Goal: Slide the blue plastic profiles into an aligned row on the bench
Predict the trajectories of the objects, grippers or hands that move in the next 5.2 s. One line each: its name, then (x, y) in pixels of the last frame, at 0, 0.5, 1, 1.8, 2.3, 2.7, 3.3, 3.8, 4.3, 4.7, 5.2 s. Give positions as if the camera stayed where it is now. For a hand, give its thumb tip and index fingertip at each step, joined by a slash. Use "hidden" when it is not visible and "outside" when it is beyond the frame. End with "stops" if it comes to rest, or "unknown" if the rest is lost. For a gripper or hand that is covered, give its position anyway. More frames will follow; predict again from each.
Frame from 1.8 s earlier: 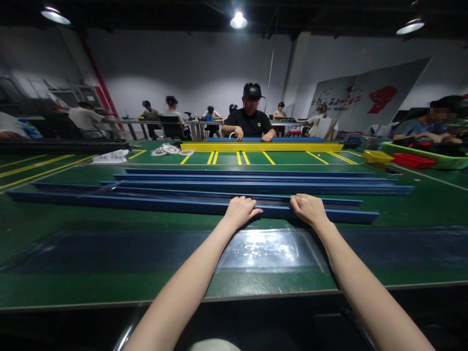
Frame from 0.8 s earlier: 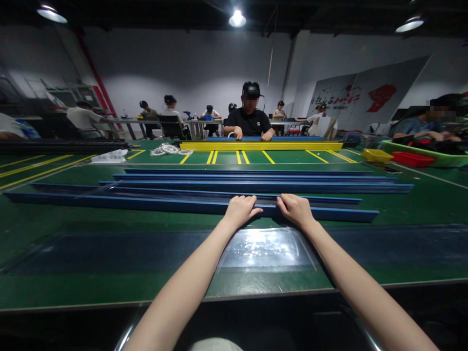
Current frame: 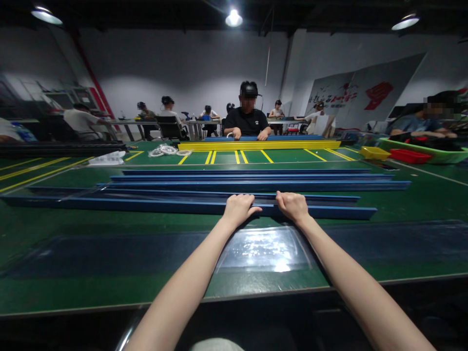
long blue plastic channel profile: (186, 203) (185, 202) (205, 203) stops
right hand: (277, 194)/(280, 202) (278, 193)/(281, 203) (301, 192)/(304, 205) (289, 195)/(293, 204) (285, 195)/(289, 204) stops

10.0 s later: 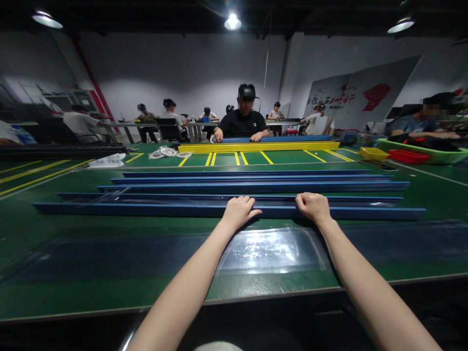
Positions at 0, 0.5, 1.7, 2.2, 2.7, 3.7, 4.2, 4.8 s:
long blue plastic channel profile: (227, 207) (225, 207) (234, 207) (235, 208) (237, 207) (237, 207) (244, 208) (239, 208)
right hand: (298, 196)/(301, 206) (283, 197)/(288, 205) (296, 196)/(299, 206) (296, 196)/(299, 206) (296, 196)/(299, 206) (294, 196)/(298, 206) (286, 195)/(291, 205) (280, 196)/(283, 204)

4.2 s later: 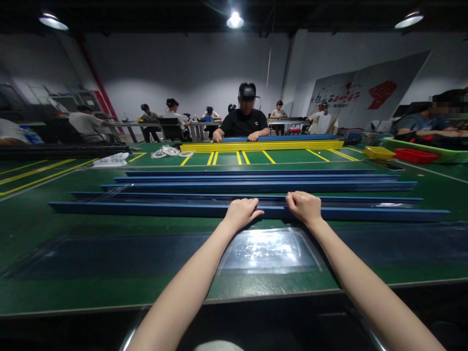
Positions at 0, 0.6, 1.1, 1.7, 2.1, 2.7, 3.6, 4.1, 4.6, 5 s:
long blue plastic channel profile: (245, 208) (241, 207) (259, 208) (260, 208) (259, 208) (264, 207) (279, 208) stops
right hand: (288, 194)/(293, 204) (282, 196)/(284, 204) (306, 196)/(307, 205) (304, 195)/(307, 205) (283, 197)/(286, 206) (294, 196)/(297, 206) (294, 194)/(298, 203) (291, 195)/(297, 205) stops

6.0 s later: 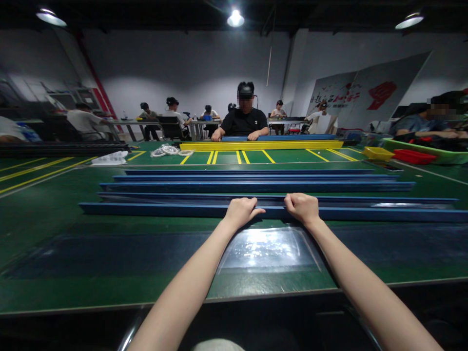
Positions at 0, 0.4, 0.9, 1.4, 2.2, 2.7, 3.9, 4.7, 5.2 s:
long blue plastic channel profile: (282, 208) (282, 208) (286, 208) (286, 208) (304, 208) (306, 209) (321, 209) stops
right hand: (287, 196)/(290, 205) (287, 196)/(290, 206) (282, 197)/(286, 206) (283, 196)/(287, 205) (301, 196)/(304, 206) (284, 198)/(289, 207) (293, 198)/(295, 206) stops

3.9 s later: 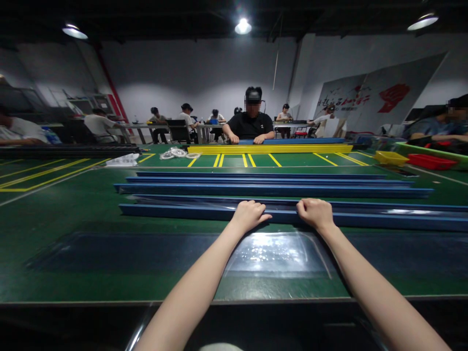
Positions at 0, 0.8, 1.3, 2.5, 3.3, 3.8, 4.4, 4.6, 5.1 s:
left hand: (271, 217)/(260, 214) (271, 217)/(260, 214) (272, 217)/(261, 211) (272, 217)/(262, 213) (272, 216)/(262, 212) (272, 216)/(257, 211) (255, 219)/(252, 211) (252, 218)/(247, 210) (244, 216)/(237, 208)
right hand: (300, 202)/(303, 210) (300, 202)/(302, 210) (300, 202)/(302, 211) (299, 202)/(302, 211) (281, 207)/(284, 212) (281, 206)/(284, 212) (275, 205)/(280, 214) (264, 203)/(268, 212) (267, 201)/(272, 210)

